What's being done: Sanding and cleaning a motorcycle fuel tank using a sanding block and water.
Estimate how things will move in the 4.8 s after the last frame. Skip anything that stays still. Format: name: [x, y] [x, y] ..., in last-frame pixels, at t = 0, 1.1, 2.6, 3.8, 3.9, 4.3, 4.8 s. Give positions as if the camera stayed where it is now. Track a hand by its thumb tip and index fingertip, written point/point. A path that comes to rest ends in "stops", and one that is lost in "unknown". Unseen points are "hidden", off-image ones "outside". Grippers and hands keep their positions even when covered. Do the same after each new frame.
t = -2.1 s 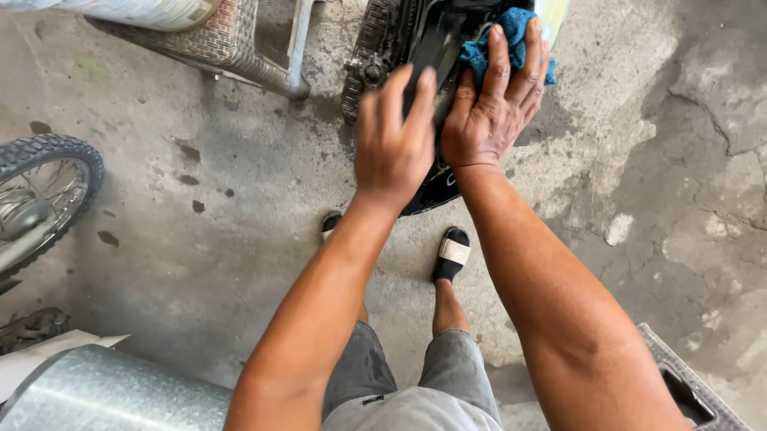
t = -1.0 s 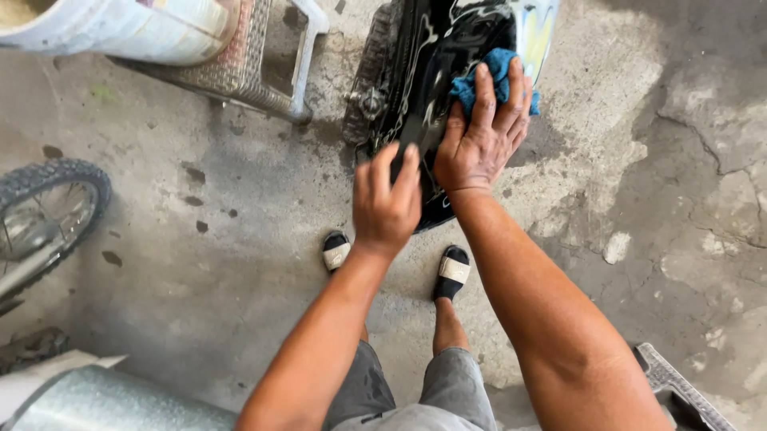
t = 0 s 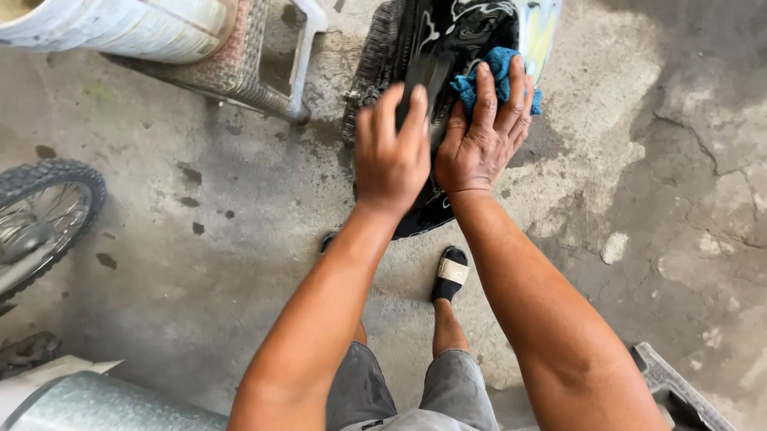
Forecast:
flat black sanding block: [415, 81] [414, 99] [400, 156] [419, 84] [404, 145] [408, 109] [399, 116]
left hand: [420, 122]/[417, 89] [416, 131]/[421, 97] [403, 171]/[408, 143] [414, 122]/[424, 87] [403, 171]/[410, 143] [409, 136]/[414, 106] [405, 142]/[405, 112]

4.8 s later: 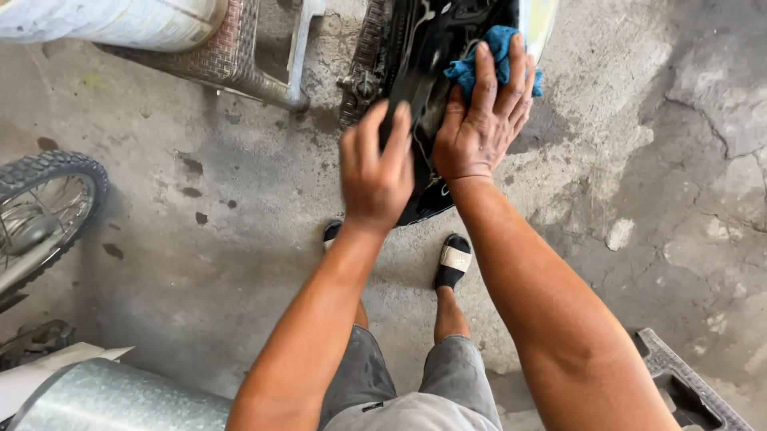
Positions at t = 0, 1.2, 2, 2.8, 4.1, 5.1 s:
flat black sanding block: [401, 101] outside [415, 110] [412, 82] [406, 80] [396, 160]
blue cloth: [494, 61] [490, 63] [495, 65] [494, 65] [484, 64] [495, 79]
left hand: [409, 129]/[408, 96] [433, 43]/[433, 4] [417, 132]/[424, 99] [416, 108]/[421, 73] [413, 112]/[413, 76] [391, 191]/[394, 162]
right hand: [460, 86]/[483, 44] [454, 87]/[478, 44] [455, 93]/[481, 51] [456, 92]/[481, 49] [449, 91]/[471, 52] [456, 109]/[478, 66]

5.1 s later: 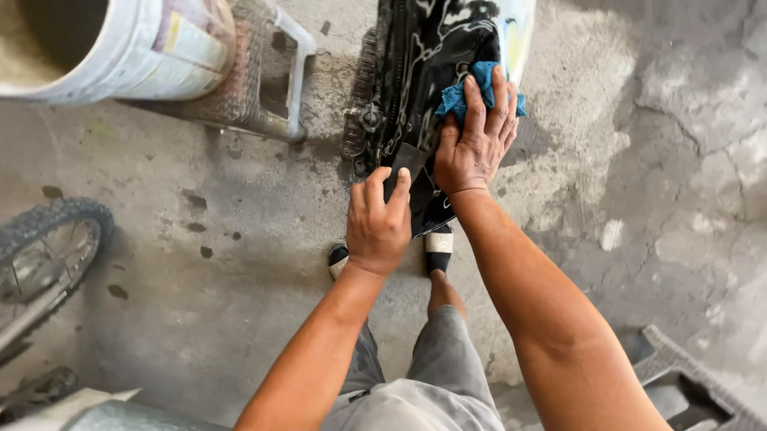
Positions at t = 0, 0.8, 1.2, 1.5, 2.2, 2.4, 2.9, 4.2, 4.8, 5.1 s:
flat black sanding block: [403, 168] [345, 287] [353, 298] [351, 301] [352, 303] [354, 298] [383, 175] [387, 151] [387, 205] [389, 161]
blue cloth: [481, 93] [389, 212] [445, 88] [386, 202] [374, 194] [381, 200] [458, 58] [437, 81] [439, 84] [439, 90]
left hand: [400, 196]/[401, 169] [355, 303]/[344, 283] [363, 312]/[350, 292] [362, 314]/[347, 297] [362, 316]/[350, 300] [365, 311]/[351, 294] [403, 202]/[385, 183] [398, 192]/[393, 170] [394, 222]/[391, 202] [394, 181]/[393, 162]
right hand: [450, 122]/[466, 84] [384, 245]/[367, 224] [419, 126]/[412, 98] [388, 232]/[362, 215] [380, 229]/[364, 222] [380, 225]/[370, 221] [420, 112]/[422, 65] [417, 126]/[400, 98] stops

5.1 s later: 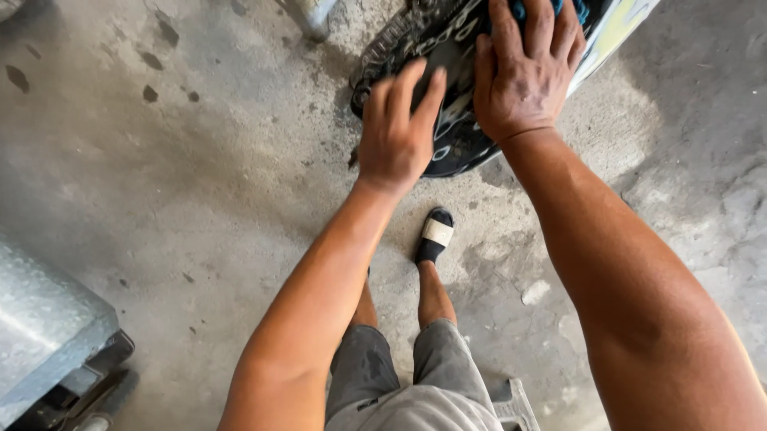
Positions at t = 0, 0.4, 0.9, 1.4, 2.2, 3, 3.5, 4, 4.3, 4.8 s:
black motorcycle fuel tank: [494, 48] [494, 48] [494, 48] [533, 77] [507, 79] [490, 122] [480, 88] [550, 14] [547, 29] [556, 7]
flat black sanding block: [434, 67] [439, 68] [417, 128] [410, 181] outside outside [500, 45] outside outside outside
blue cloth: [546, 8] outside outside outside [637, 119] [502, 265] [516, 85] [551, 51] [534, 76] [543, 70]
left hand: [423, 95]/[440, 69] [427, 108]/[441, 84] [424, 153]/[417, 128] [415, 204]/[410, 184] [409, 1]/outside [527, 37]/outside [458, 80]/[498, 48] outside outside outside
right hand: [493, 40]/outside [492, 42]/outside [497, 26]/outside outside [594, 108]/[629, 112] [504, 244]/[510, 250] [469, 98]/[510, 56] [519, 78]/[546, 37] [505, 82]/[525, 43] [501, 91]/[519, 49]

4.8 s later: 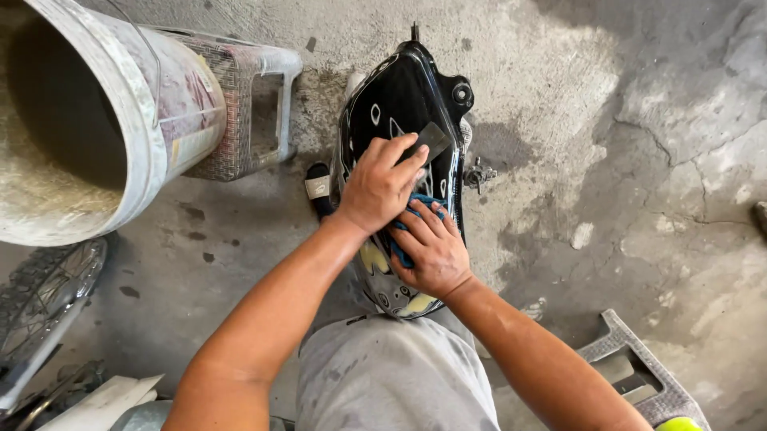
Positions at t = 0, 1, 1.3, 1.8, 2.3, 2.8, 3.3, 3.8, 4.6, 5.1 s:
black motorcycle fuel tank: [403, 186] [403, 189] [401, 187] [406, 184] [421, 191] [427, 201] [431, 191] stops
flat black sanding block: [427, 144] [448, 112] [460, 162] [461, 139] [424, 111] [429, 167] [435, 155] [446, 159] [459, 138] [455, 150]
blue cloth: [416, 224] [411, 225] [414, 234] [411, 222] [423, 227] [422, 226] [434, 209] [434, 219] [428, 230] [428, 227]
left hand: [416, 153]/[420, 130] [430, 134]/[441, 124] [435, 158]/[453, 155] [438, 147]/[448, 139] [418, 138]/[423, 118] [418, 183]/[425, 162] [430, 173]/[438, 154] [441, 169]/[448, 151] [453, 153]/[461, 136] [447, 163]/[456, 144]
right hand: [394, 252]/[392, 225] [395, 254]/[390, 228] [393, 256]/[390, 228] [394, 259]/[390, 233] [394, 253]/[397, 227] [404, 239]/[410, 223] [425, 226]/[430, 211] [421, 230]/[427, 217] [413, 235]/[422, 230] [414, 236]/[422, 231]

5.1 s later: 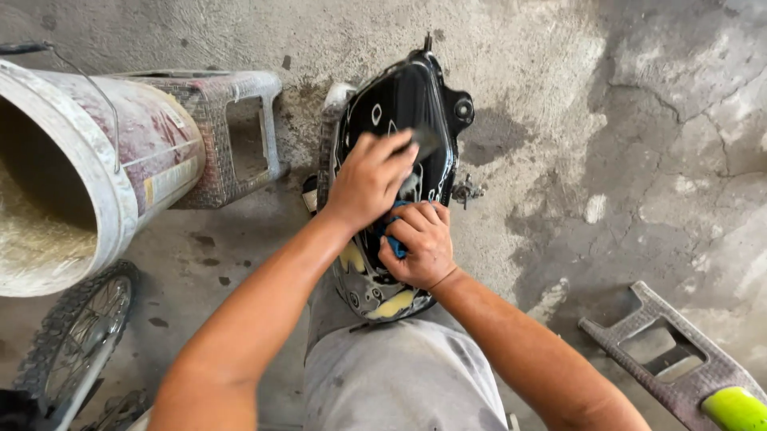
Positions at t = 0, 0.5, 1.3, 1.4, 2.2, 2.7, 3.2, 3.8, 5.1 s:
flat black sanding block: [417, 142] [410, 148] [397, 83] [401, 146] [390, 73] [418, 78] [446, 123] [454, 131] [447, 136]
blue cloth: [399, 227] [400, 223] [396, 228] [396, 222] [393, 228] [391, 229] [392, 240] [390, 237] [390, 244]
left hand: [412, 158]/[418, 137] [401, 167]/[408, 144] [395, 115]/[395, 93] [396, 167]/[401, 147] [392, 106]/[391, 85] [418, 114]/[422, 95] [431, 133]/[440, 121] [424, 131]/[439, 125] [424, 148]/[434, 133]
right hand: [387, 238]/[393, 233] [385, 240]/[393, 235] [381, 240]/[388, 236] [382, 240]/[390, 235] [381, 241]/[386, 238] [382, 243]/[388, 238] [382, 246]/[385, 240] [378, 247]/[383, 240] [379, 254]/[386, 248]

